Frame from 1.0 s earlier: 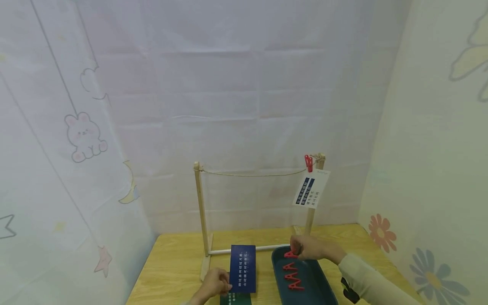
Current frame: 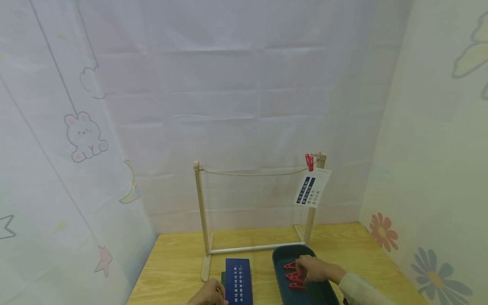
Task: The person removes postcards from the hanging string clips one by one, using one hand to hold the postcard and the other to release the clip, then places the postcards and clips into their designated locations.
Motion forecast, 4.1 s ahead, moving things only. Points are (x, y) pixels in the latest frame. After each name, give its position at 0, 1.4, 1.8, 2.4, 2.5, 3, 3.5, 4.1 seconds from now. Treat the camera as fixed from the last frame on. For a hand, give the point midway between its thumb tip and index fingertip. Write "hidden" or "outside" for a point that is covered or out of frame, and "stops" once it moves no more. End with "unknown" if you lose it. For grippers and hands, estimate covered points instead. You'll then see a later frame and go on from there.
right hand: (309, 282) (309, 299) (309, 300) (300, 273) (299, 266) (299, 231) (304, 181) (306, 153)

